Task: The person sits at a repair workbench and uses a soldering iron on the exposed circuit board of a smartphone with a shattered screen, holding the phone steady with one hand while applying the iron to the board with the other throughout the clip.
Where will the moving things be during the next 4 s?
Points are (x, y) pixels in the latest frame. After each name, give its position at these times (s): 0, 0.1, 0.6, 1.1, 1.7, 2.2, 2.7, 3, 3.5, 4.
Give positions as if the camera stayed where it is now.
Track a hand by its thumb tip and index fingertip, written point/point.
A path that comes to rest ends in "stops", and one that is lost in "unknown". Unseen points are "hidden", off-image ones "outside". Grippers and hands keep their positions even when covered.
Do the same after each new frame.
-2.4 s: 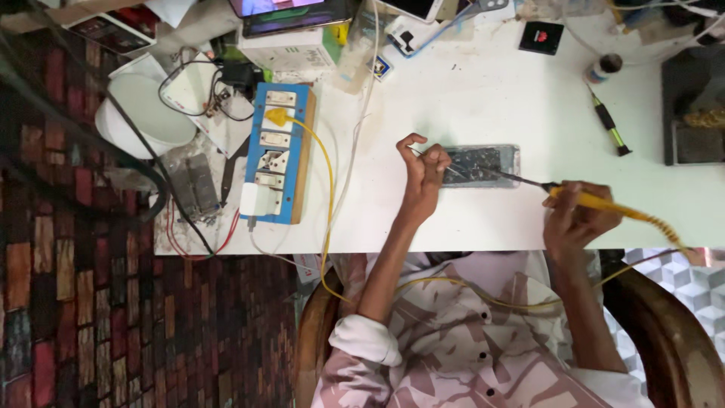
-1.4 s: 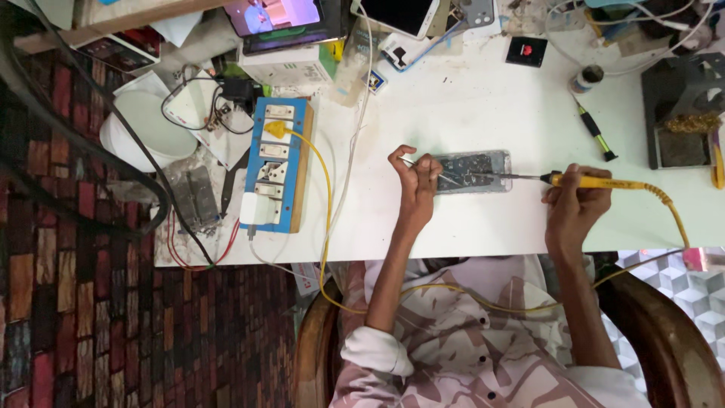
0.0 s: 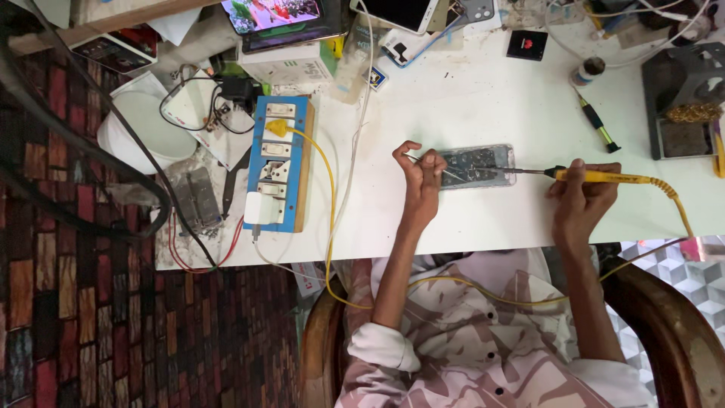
yellow soldering iron: (589, 176) (588, 175) (580, 186) (565, 193) (591, 179) (590, 172) (593, 172) (591, 172) (597, 176) hidden
right hand: (579, 160)/(582, 171) (577, 160)/(581, 173) (567, 169)/(578, 180) (546, 176)/(558, 192) (587, 165)/(587, 175) (587, 156)/(583, 169) (591, 156)/(582, 168) (593, 158)/(583, 167) (603, 160)/(596, 166) (712, 96)/(722, 91)

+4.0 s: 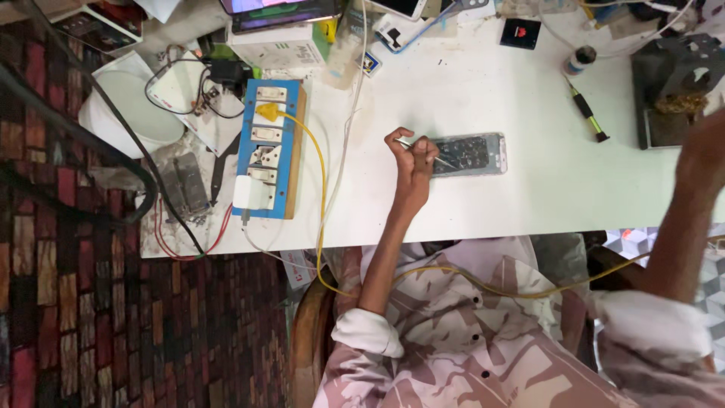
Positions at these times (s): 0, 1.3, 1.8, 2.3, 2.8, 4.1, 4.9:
yellow soldering iron: hidden hidden (589, 162) (572, 169) stops
left hand: (422, 138)/(415, 134) (419, 141)/(412, 138) (416, 138)/(408, 135) (415, 142)/(408, 139) (413, 145)/(406, 144) (410, 147)/(404, 142) (401, 143)/(401, 137)
right hand: (697, 92)/(706, 86) (691, 108)/(680, 110) (594, 149)/(573, 157) (574, 155)/(560, 166) (570, 157)/(559, 170) (562, 158)/(561, 169) (564, 154)/(561, 162)

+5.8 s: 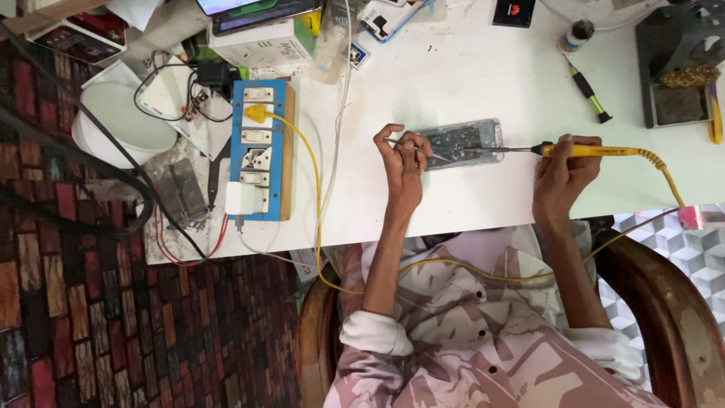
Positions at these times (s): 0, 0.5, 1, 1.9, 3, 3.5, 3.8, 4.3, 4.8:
left hand: (408, 138)/(405, 129) (411, 138)/(410, 132) (417, 139)/(415, 136) (417, 136)/(412, 131) (412, 137)/(412, 135) (400, 132)/(399, 127) (407, 129)/(410, 126) (393, 126)/(397, 127) (394, 127)/(401, 127)

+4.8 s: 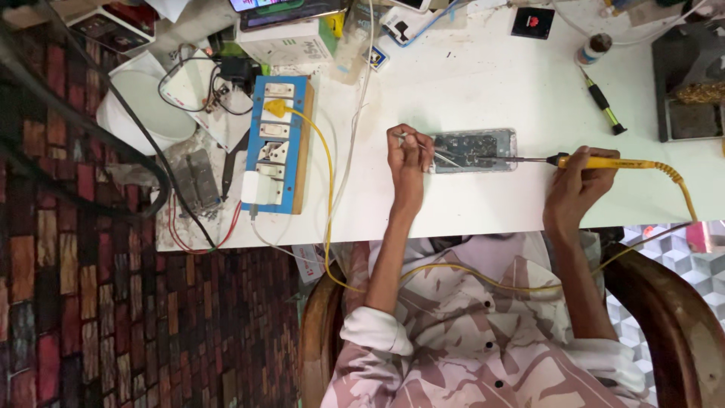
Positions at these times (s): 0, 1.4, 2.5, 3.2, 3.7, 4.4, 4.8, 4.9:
thin metal tweezers: (429, 151) (432, 144) (436, 151) (436, 165) (441, 160) (436, 159) stops
left hand: (409, 133)/(415, 135) (412, 126)/(419, 125) (409, 130)/(417, 134) (407, 153)/(416, 156) (418, 144)/(426, 146) (410, 140)/(422, 145) (398, 141)/(410, 145) (399, 140)/(412, 145)

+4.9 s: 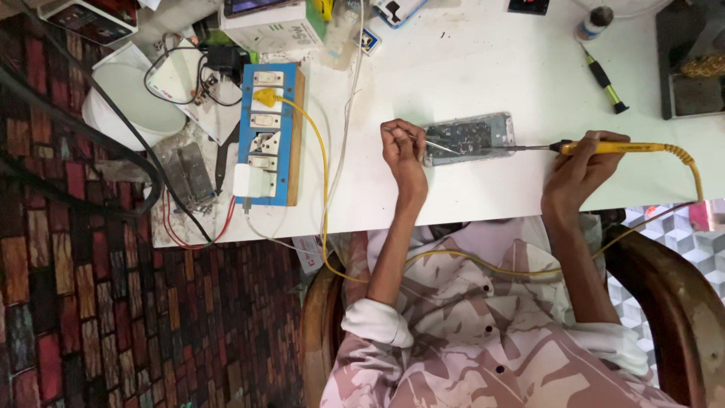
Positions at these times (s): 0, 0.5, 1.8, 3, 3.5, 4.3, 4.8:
yellow soldering iron: (596, 147) (592, 144) (590, 144) (586, 135) (587, 132) (588, 133) (590, 139)
thin metal tweezers: (431, 143) (434, 142) (421, 136) (413, 138) (435, 116) (439, 126) (439, 135)
left hand: (395, 126)/(408, 131) (404, 127)/(418, 130) (382, 129)/(392, 130) (375, 129)/(388, 132) (393, 101)/(409, 104) (410, 107)/(426, 115) (412, 117)/(421, 127)
right hand: (593, 135)/(595, 132) (591, 130)/(591, 134) (587, 129)/(583, 135) (582, 121)/(575, 127) (582, 117)/(577, 124) (584, 118)/(579, 125) (583, 125)/(584, 129)

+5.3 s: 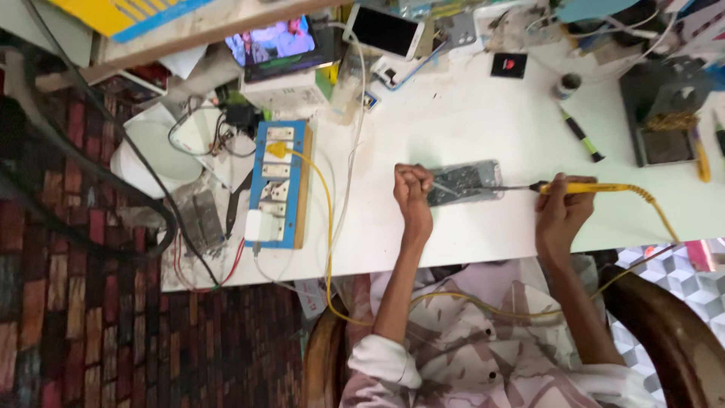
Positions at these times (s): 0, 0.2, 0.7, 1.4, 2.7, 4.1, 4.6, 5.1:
thin metal tweezers: (435, 185) (433, 186) (435, 184) (431, 180) (418, 185) (429, 187) stops
left hand: (406, 172)/(420, 178) (406, 175)/(422, 178) (414, 169)/(422, 169) (412, 166)/(411, 156) (399, 179)/(403, 177) (408, 176)/(417, 178) (408, 177)/(415, 178) (404, 172)/(407, 173)

